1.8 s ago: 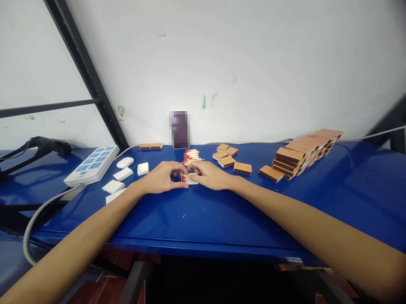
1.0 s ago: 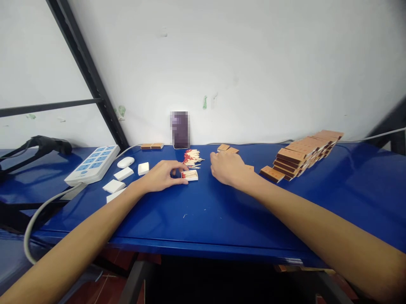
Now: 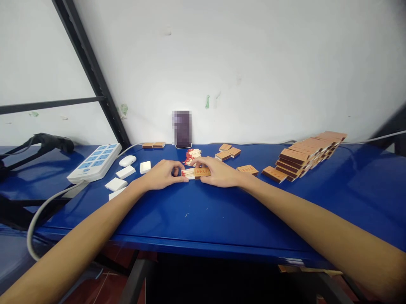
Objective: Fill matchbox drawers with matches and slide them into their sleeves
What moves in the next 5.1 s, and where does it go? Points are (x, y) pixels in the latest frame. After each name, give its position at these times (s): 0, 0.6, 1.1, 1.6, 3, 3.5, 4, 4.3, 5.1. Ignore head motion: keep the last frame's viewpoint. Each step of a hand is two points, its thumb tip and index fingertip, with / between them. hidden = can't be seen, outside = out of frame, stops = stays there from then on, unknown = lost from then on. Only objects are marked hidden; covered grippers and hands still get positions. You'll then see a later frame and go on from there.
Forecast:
brown matchbox sleeve: (202, 172) (193, 177) (228, 168) hidden (272, 169) stops
white matchbox drawer: (145, 167) (145, 167) (145, 167) (144, 166) (181, 173) (183, 175) (185, 175) (187, 177) (189, 180)
left hand: (190, 180)/(184, 174) (192, 186)/(190, 172) (185, 169)/(185, 154) (148, 163)/(144, 158) (190, 176)/(177, 174) (181, 171)/(187, 168) (184, 181)/(185, 179) (190, 185)/(184, 181) (183, 167)/(186, 167)
right hand: (203, 178)/(190, 166) (191, 184)/(186, 178) (229, 171)/(227, 169) (268, 171)/(267, 172) (198, 170)/(197, 172) (202, 172)/(197, 170) (201, 170)/(196, 166) (195, 177)/(191, 171) (200, 168)/(197, 170)

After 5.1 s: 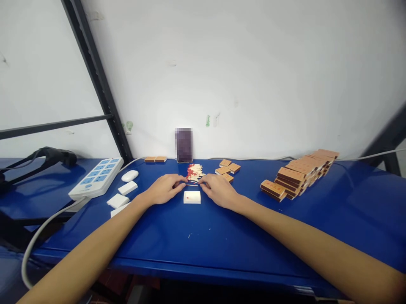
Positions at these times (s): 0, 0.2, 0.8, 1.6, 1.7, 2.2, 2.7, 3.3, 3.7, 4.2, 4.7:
white matchbox drawer: (192, 198) (192, 198) (192, 198) (190, 186) (190, 190) (196, 200) stops
left hand: (186, 183)/(188, 184) (188, 187)/(186, 190) (191, 190)/(189, 187) (190, 193)/(190, 180) (192, 197)/(193, 185) (189, 185)/(192, 185) (186, 186)/(191, 184) (183, 185)/(182, 188) (190, 182)/(190, 184) stops
right hand: (203, 185)/(199, 186) (203, 183)/(201, 184) (199, 181)/(198, 182) (201, 182)/(201, 184) (201, 182)/(202, 184) (202, 182)/(202, 185) (202, 182)/(203, 185) (198, 193)/(200, 196) (198, 187)/(200, 193) (208, 185)/(201, 187) (209, 186)/(202, 185)

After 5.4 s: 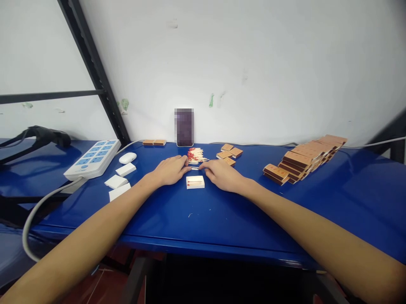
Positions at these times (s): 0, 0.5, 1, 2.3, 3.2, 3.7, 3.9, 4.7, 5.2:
left hand: (191, 167)/(186, 168) (189, 168)/(184, 171) (194, 179)/(189, 182) (191, 166)/(189, 168) (192, 167)/(187, 171) (192, 167)/(188, 170) (196, 177)/(190, 181) (186, 164)/(185, 163) (187, 165)/(186, 166)
right hand: (208, 170)/(199, 171) (206, 167)/(198, 165) (201, 167)/(199, 168) (201, 166)/(200, 168) (199, 167)/(200, 170) (202, 158)/(203, 163) (202, 158)/(203, 162) (205, 168)/(200, 168) (204, 167)/(198, 168)

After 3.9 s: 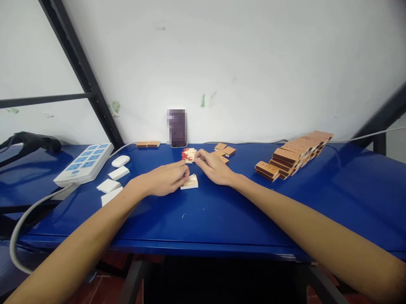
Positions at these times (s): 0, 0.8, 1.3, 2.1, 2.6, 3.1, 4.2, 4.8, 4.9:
left hand: (189, 178)/(184, 182) (180, 166)/(180, 165) (181, 166)/(180, 167) (181, 167)/(179, 172) (187, 177)/(183, 181) (184, 174)/(183, 176) (178, 165)/(177, 166) (181, 166)/(180, 169) (183, 166)/(181, 169)
right hand: (195, 158)/(196, 163) (199, 168)/(194, 168) (198, 167)/(192, 168) (204, 165)/(199, 164) (202, 165)/(201, 166) (201, 165)/(201, 166) (198, 164)/(200, 167) (196, 170)/(199, 172) (196, 170)/(198, 173)

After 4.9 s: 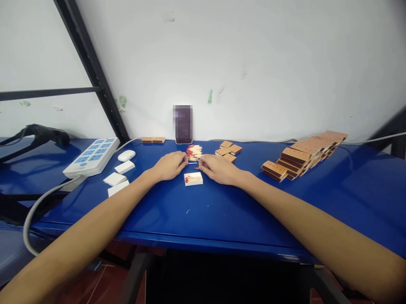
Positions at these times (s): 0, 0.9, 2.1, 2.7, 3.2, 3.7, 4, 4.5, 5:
white matchbox drawer: (193, 179) (194, 177) (194, 172) stops
left hand: (187, 163)/(185, 165) (194, 184)/(187, 175) (180, 161)/(184, 161) (187, 159)/(186, 159) (190, 160)/(193, 161) (190, 160)/(192, 160) (189, 160)/(187, 163) (186, 158)/(184, 162) (197, 167)/(194, 172)
right hand: (200, 167)/(202, 170) (201, 167)/(202, 171) (197, 167)/(198, 170) (198, 164)/(198, 168) (198, 175)/(196, 166) (197, 175)/(198, 168) (198, 175)/(198, 167) (208, 159)/(202, 157) (207, 159)/(203, 160)

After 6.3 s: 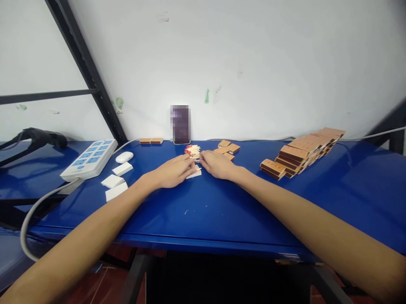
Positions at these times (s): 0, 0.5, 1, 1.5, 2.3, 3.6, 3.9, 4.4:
left hand: (197, 169)/(190, 173) (196, 175)/(192, 166) (194, 175)/(188, 168) (196, 175)/(193, 168) (184, 163)/(188, 159) (190, 167)/(189, 170) (188, 165)/(187, 169) (183, 161)/(185, 158)
right hand: (202, 160)/(202, 163) (204, 166)/(205, 167) (196, 166)/(198, 169) (194, 171)/(196, 174) (202, 160)/(202, 162) (201, 166)/(203, 170) (201, 165)/(200, 169) (198, 169)/(199, 174)

